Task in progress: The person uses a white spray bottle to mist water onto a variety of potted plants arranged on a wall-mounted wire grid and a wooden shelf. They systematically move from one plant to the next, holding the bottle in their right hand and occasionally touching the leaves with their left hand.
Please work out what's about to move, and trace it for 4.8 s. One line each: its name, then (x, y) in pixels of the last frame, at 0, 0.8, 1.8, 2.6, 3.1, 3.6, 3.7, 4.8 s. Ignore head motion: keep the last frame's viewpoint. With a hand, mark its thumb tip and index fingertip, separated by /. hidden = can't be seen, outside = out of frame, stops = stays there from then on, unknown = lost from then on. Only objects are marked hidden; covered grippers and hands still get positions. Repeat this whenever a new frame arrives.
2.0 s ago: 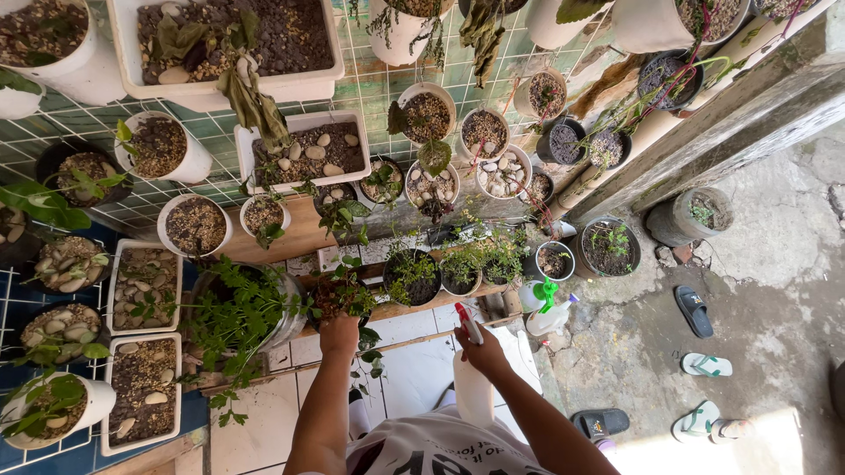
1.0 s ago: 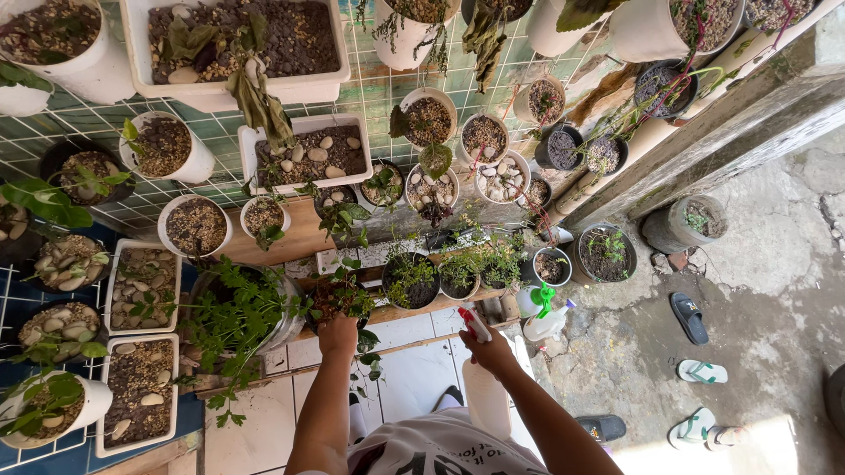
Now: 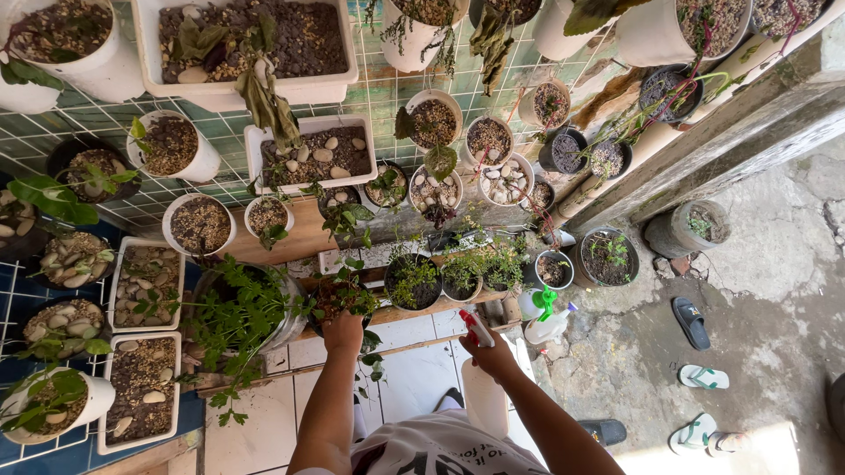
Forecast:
left hand: (358, 319)/(360, 323) (360, 311)/(368, 307) (363, 304)/(368, 292) (366, 298)/(369, 284) (367, 298)/(369, 285) (365, 300)/(367, 287) stops
right hand: (460, 339)/(468, 341) (450, 342)/(456, 327) (455, 333)/(462, 330) (444, 346)/(451, 344) (438, 353)/(442, 344) (456, 342)/(464, 341) (459, 342)/(467, 345) (465, 350)/(471, 351)

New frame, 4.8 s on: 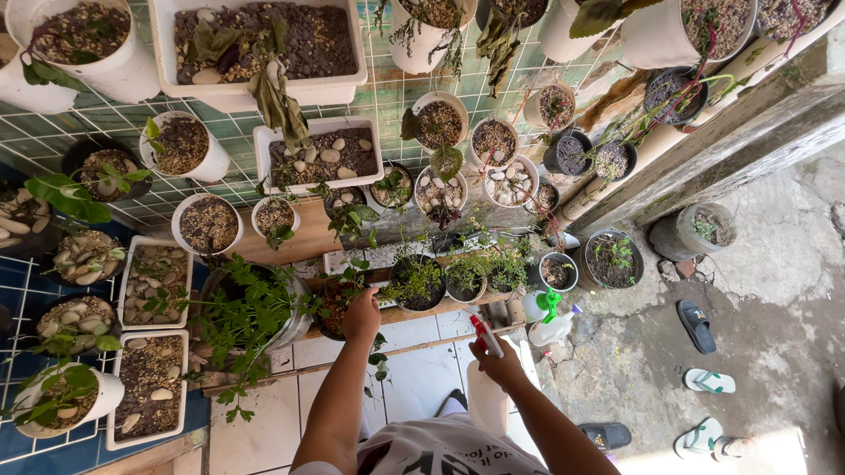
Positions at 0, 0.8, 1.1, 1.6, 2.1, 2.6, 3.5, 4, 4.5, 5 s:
white spray bottle with red nozzle: (487, 383) (504, 386) (521, 387) (543, 387) (551, 377) (545, 365) (543, 350) (545, 373) (544, 376) (547, 380)
left hand: (374, 299)/(375, 289) (412, 300)/(409, 285) (436, 302)/(431, 281) (458, 304)/(451, 282) (462, 299)/(455, 277) (460, 298)/(453, 279) (463, 300)/(457, 278) (470, 309)/(464, 287) (473, 311)/(467, 289) (481, 313)/(476, 291)
right hand: (470, 346)/(476, 347) (491, 354)/(496, 342) (511, 352)/(516, 353) (529, 352)/(534, 352) (538, 343)/(544, 342) (538, 335)/(541, 333) (535, 317)/(536, 311) (532, 338)/(534, 335) (532, 345)/(534, 339) (530, 350)/(531, 343)

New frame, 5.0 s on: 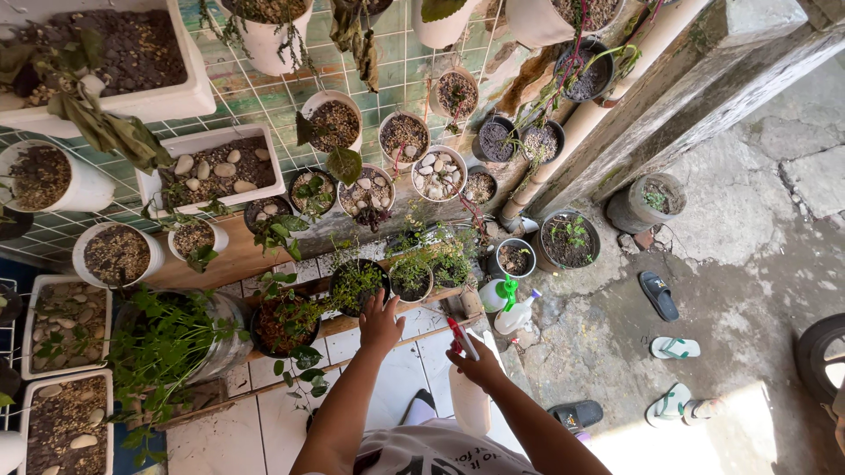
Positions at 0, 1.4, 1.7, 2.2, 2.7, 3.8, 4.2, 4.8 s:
white spray bottle with red nozzle: (469, 383) (474, 381) (470, 379) (439, 344) (394, 336) (335, 359) (338, 355) (342, 346)
left hand: (403, 320)/(397, 297) (419, 322)/(415, 298) (411, 337)/(410, 304) (444, 389)/(422, 314) (408, 380)/(377, 306) (340, 389)/(326, 305) (321, 374)/(309, 289) (307, 359)/(295, 282)
right hand: (449, 354)/(453, 346) (456, 355)/(460, 345) (448, 352)/(455, 342) (432, 328)/(438, 310) (381, 341)/(384, 299) (331, 314)/(337, 288) (332, 303)/(339, 284) (344, 287)/(348, 276)

